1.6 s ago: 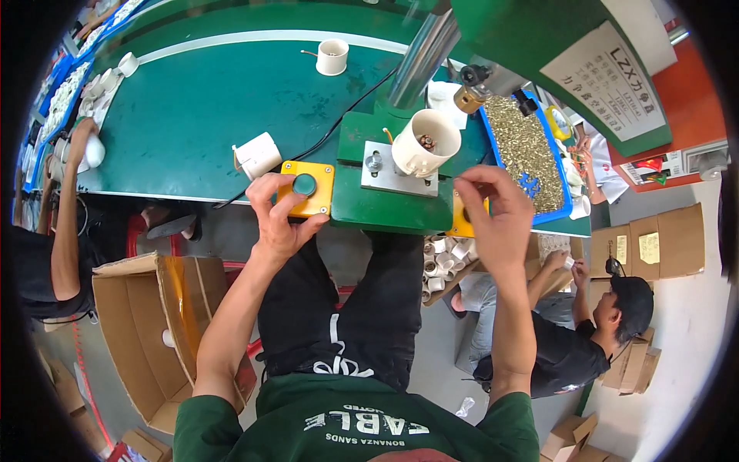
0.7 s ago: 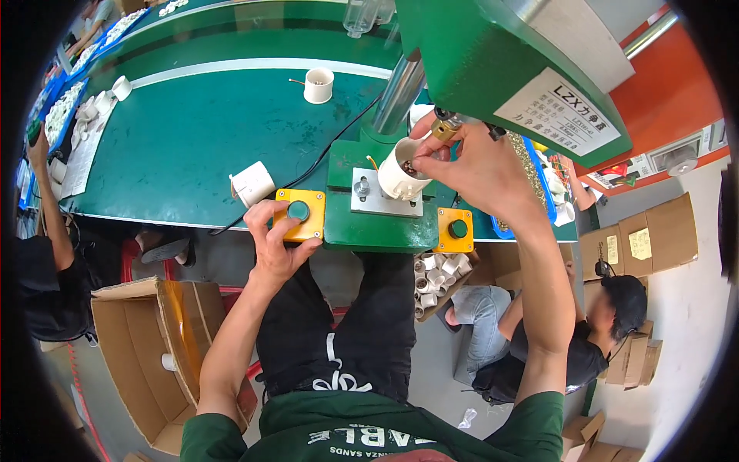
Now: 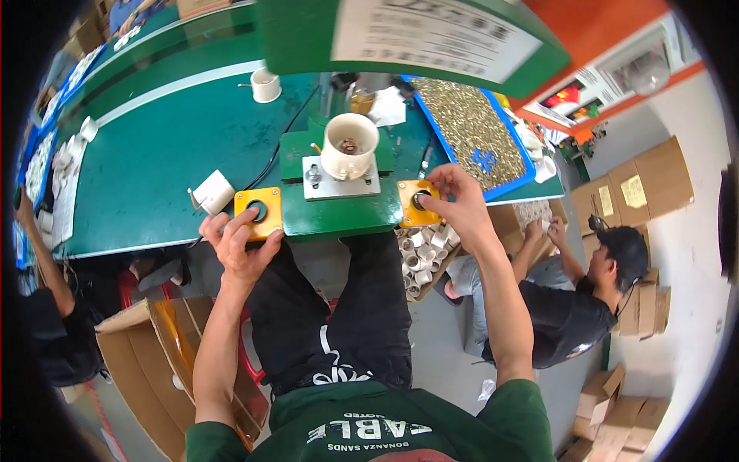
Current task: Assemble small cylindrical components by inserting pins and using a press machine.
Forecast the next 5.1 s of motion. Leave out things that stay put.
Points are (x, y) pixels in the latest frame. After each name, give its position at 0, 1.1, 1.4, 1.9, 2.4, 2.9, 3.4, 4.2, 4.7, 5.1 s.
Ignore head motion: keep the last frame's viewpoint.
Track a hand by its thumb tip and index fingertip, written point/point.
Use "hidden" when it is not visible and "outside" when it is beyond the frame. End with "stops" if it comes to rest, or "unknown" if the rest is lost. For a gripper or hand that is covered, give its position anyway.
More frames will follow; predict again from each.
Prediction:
white cylindrical socket with wire: (349, 146) (227, 119) (111, 193) (108, 200) stops
white cylindrical socket with wire: (212, 192) (212, 192) (212, 192) (221, 192) (325, 126) (331, 116) (346, 128) (350, 150) stops
left hand: (278, 228)/(252, 225) (259, 124)/(223, 106) (120, 180)/(97, 186) (232, 205)/(222, 172) (313, 119)/(317, 111) (295, 99)/(313, 95) (329, 152)/(329, 97) (283, 220)/(264, 226) (283, 218)/(259, 212) (274, 220)/(252, 213)
right hand: (420, 202)/(429, 184) (468, 169)/(469, 167) (468, 166)/(469, 165) (462, 160)/(464, 158) (458, 157)/(458, 152) (454, 155)/(455, 148) (453, 154)/(454, 147) (446, 215)/(431, 200) (452, 184)/(453, 175) (417, 144)/(413, 132)

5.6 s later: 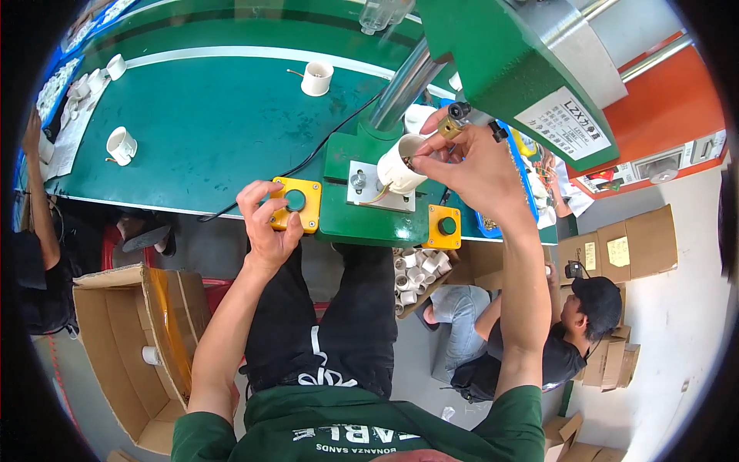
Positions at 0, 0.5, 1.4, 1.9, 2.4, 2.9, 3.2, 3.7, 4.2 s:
white cylindrical socket with wire: (403, 164) (403, 164) (403, 164) (388, 154) (235, 101) (198, 126) (198, 126) (186, 131) (173, 130)
left hand: (299, 210)/(281, 200) (296, 208)/(282, 200) (307, 199)/(294, 193) (400, 174)/(381, 138) (257, 113)/(223, 93) (142, 124)/(106, 134) (211, 72)/(188, 55) (199, 133)/(186, 108) (186, 139)/(175, 111)
right hand: (424, 162)/(429, 156) (425, 162)/(432, 151) (428, 223)/(441, 208) (459, 233)/(463, 221) (490, 211)/(496, 203) (486, 212)/(490, 210) (482, 194)/(486, 196) (477, 190)/(478, 189) (490, 194)/(493, 196)

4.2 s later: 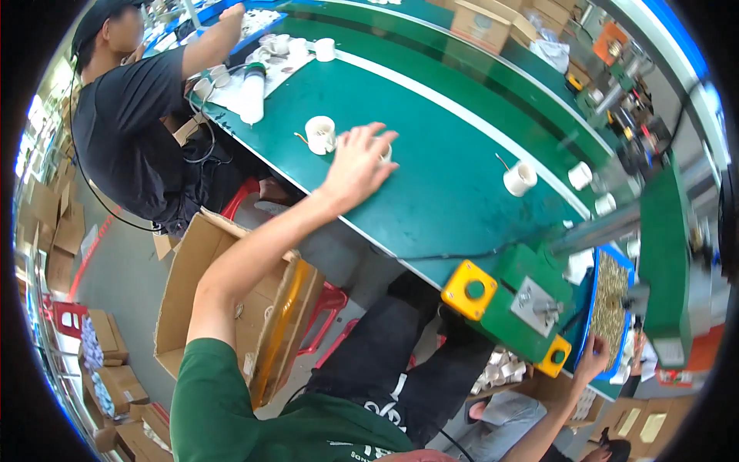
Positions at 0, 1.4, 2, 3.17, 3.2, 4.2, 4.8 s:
white cylindrical socket with wire: (379, 151) (329, 114) stops
white cylindrical socket with wire: hidden hidden (563, 161) (482, 127) (480, 128) (398, 157) (527, 216)
left hand: (389, 167)/(391, 138) (448, 108)/(450, 85) (585, 179)/(580, 152) (518, 127)/(508, 121) (506, 124)/(497, 118) (415, 163)/(408, 140) (552, 214)/(549, 200)

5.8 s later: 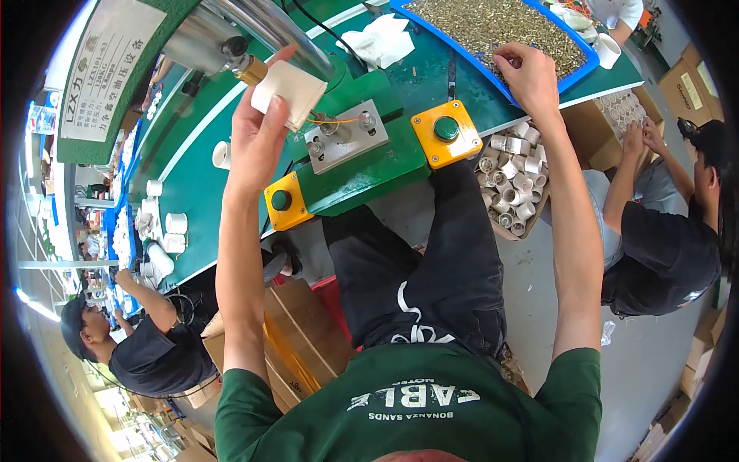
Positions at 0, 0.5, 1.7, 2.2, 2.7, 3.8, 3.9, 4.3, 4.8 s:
white cylindrical socket with wire: (289, 95) (306, 98) (289, 95) (311, 109) (308, 116) stops
left hand: (280, 96)/(285, 56) (324, 125)/(299, 86) (282, 103)/(288, 68) (333, 138)/(312, 90) (309, 209)/(290, 206) (326, 222)/(298, 204) stops
right hand: (500, 59)/(499, 52) (497, 58)/(497, 53) (491, 60)/(493, 53) (470, 104)/(470, 97) (464, 145)/(455, 132) (386, 89)/(375, 72) (364, 87)/(359, 71) (337, 96)/(342, 80) (358, 90)/(355, 74)

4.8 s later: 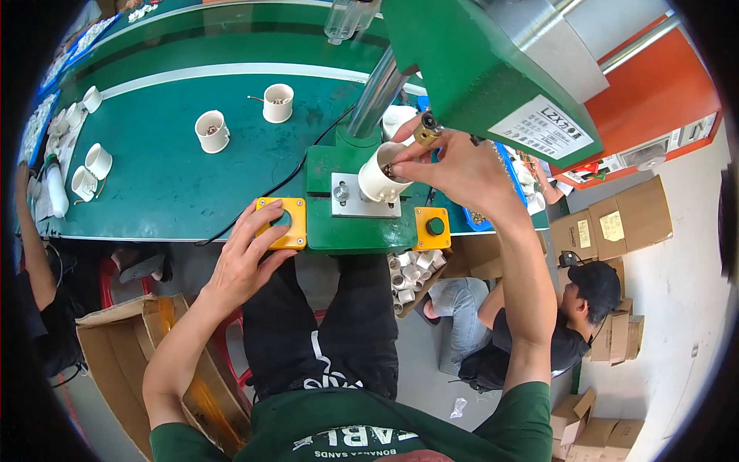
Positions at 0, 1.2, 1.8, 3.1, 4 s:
white cylindrical socket with wire: (385, 172) (385, 172) (389, 144) (143, 169) (143, 169)
white cylindrical socket with wire: (211, 132) (211, 132) (211, 132) (312, 141) (367, 140)
left hand: (291, 254)/(287, 228) (296, 255)/(278, 230) (410, 176)/(382, 134) (298, 125)/(306, 132) (364, 124)/(353, 123)
right hand: (411, 173)/(411, 158) (435, 229)/(446, 209) (463, 220)/(466, 216) (471, 186)/(473, 185) unknown

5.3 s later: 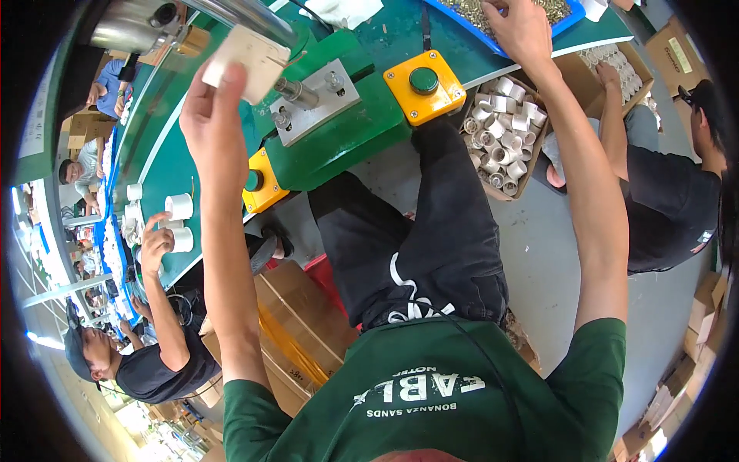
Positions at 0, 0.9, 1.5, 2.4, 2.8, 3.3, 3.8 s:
white cylindrical socket with wire: (247, 65) (278, 74) (291, 71) stops
left hand: (230, 67)/(232, 45) (311, 107)/(277, 77) (306, 188)/(278, 182) (305, 190)/(268, 174) unknown
right hand: (490, 4)/(492, 2) (444, 93)/(440, 83) (454, 91)/(445, 80) (331, 35)/(314, 6) (304, 54)/(315, 40) (442, 67)/(439, 45) (442, 83)/(443, 51)

